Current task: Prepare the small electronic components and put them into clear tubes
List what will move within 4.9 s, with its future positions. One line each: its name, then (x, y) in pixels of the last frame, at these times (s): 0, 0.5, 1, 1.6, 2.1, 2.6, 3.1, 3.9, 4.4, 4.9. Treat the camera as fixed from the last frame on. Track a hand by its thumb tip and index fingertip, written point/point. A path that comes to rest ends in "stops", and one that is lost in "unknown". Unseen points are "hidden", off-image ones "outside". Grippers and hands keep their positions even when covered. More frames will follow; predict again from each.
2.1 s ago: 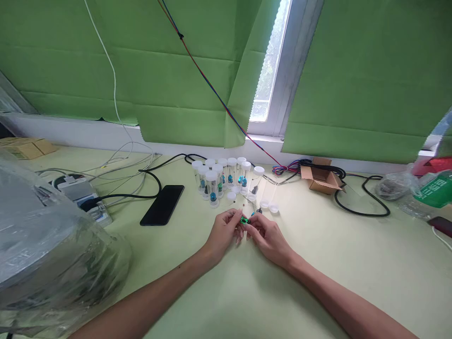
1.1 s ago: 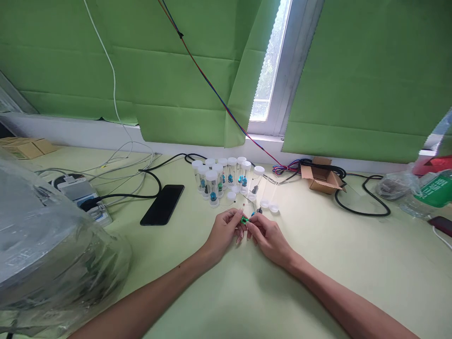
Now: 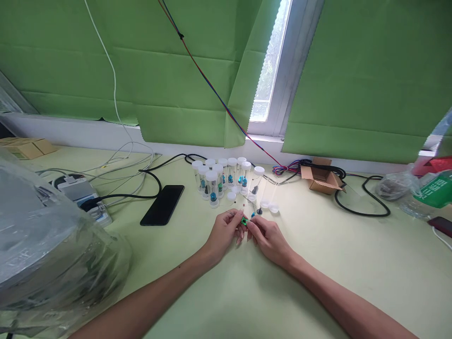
green component with thin metal stem: (244, 221) (246, 222) (246, 222) (248, 219) (236, 214) (240, 218) stops
left hand: (245, 210)/(247, 223) (248, 212)/(247, 223) (247, 213)/(248, 223) (248, 213)/(248, 219) (243, 216)/(237, 222) (244, 222)/(240, 226) (243, 224)/(242, 222) stops
right hand: (249, 223)/(250, 236) (247, 225)/(250, 231) (249, 224)/(251, 233) (248, 223)/(246, 227) (264, 210)/(262, 213) (262, 213)/(260, 206) stops

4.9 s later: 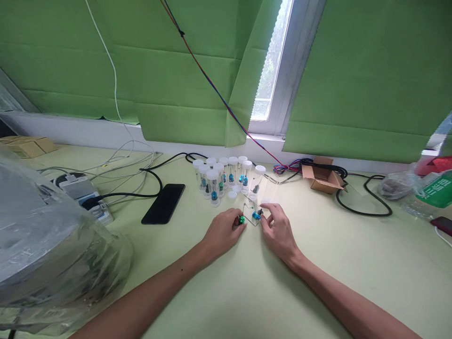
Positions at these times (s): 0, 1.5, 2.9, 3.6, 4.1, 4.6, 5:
green component with thin metal stem: (242, 218) (241, 220) (235, 211) (234, 213) (234, 214) (233, 213) (231, 211)
left hand: (243, 224)/(244, 223) (248, 226)/(244, 222) (239, 214)/(239, 216) (236, 216)/(238, 217) (235, 216)/(238, 218) (233, 216)/(235, 217) (232, 214)/(233, 216)
right hand: (264, 216)/(259, 207) (255, 223)/(251, 221) (256, 222)/(255, 225) (256, 220)/(255, 223) (244, 210)/(239, 200) (237, 197)/(237, 205) (245, 195)/(238, 193)

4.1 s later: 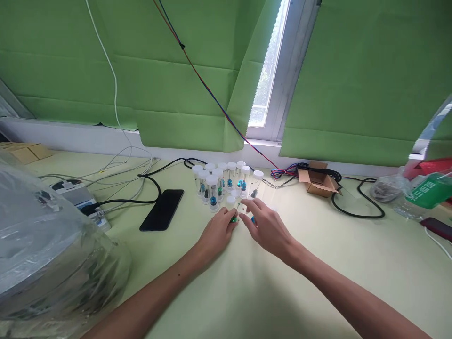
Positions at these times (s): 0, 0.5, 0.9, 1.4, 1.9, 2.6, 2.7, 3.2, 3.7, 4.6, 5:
green component with thin metal stem: (234, 219) (233, 218) (231, 216) (230, 218) (230, 218) (233, 215) (234, 216) (239, 214) (268, 188) (275, 186) (273, 184)
left hand: (235, 221)/(238, 223) (233, 221)/(235, 222) (232, 219)/(233, 221) (234, 219)/(231, 223) (232, 218)/(231, 223) (237, 217)/(236, 221) (237, 217)/(237, 220) (242, 217)/(242, 215) (251, 215)/(250, 211) (268, 206)/(266, 196) (269, 202)/(266, 198)
right hand: (244, 215)/(240, 205) (237, 202)/(237, 210) (245, 200)/(238, 198) (241, 206)/(231, 194) (244, 205)/(235, 201) (247, 198)/(244, 202) (243, 196)/(239, 197) (246, 197)/(248, 207) (276, 168)/(283, 179) (280, 163)/(285, 174) (279, 161)/(285, 172)

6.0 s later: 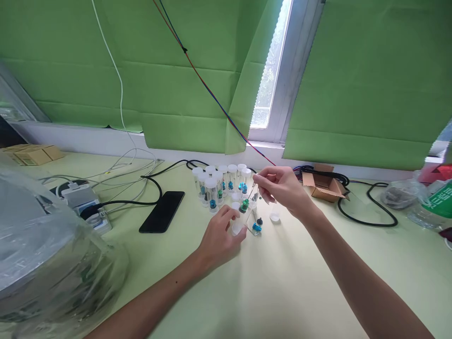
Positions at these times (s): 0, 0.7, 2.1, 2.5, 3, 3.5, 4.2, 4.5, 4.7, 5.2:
green component with thin metal stem: (244, 205) (247, 212) (247, 212) (242, 216) (237, 218) (234, 217) (236, 220) (237, 221) (235, 222) (234, 224)
right hand: (251, 176)/(259, 187) (249, 181)/(258, 192) (249, 181)/(258, 193) (245, 189)/(256, 198) (245, 193)/(257, 200) (244, 194)/(255, 201) (250, 200)/(264, 206) (248, 203)/(263, 207) (249, 203)/(262, 208) (247, 208)/(262, 212)

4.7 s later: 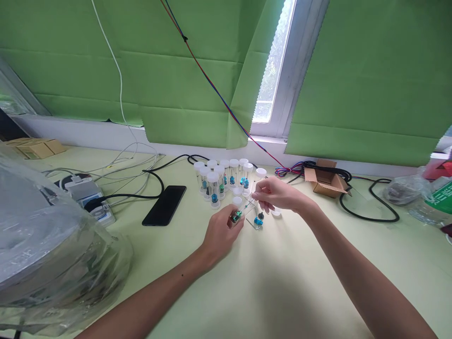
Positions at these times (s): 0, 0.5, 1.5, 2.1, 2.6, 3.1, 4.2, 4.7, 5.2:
clear tube with white base: (239, 214) (239, 215) (242, 220) (241, 222) (236, 210) stops
small metal hex key: (251, 224) (251, 224) (251, 224) (251, 224) (251, 224) (251, 224) hidden hidden (244, 201)
right hand: (250, 197)/(263, 203) (248, 202)/(263, 206) (257, 216)/(266, 215) (256, 217)/(269, 215) (247, 199)/(258, 204) (250, 213)/(249, 215) (252, 218)/(247, 217) (251, 218)/(247, 217) (250, 208)/(247, 209)

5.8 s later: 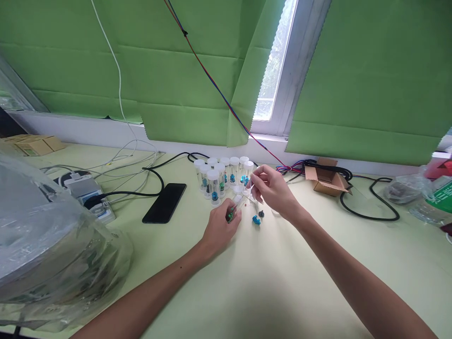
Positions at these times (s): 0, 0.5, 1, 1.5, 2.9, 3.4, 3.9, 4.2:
small metal hex key: (249, 185) (247, 190) (245, 193) (241, 197) (240, 199) hidden hidden hidden
right hand: (250, 175)/(256, 182) (246, 179)/(253, 182) (244, 185)/(249, 182) (243, 192)/(245, 187) (243, 193)/(241, 192) (243, 187)/(244, 190) (242, 204)/(233, 195) (243, 208)/(230, 201)

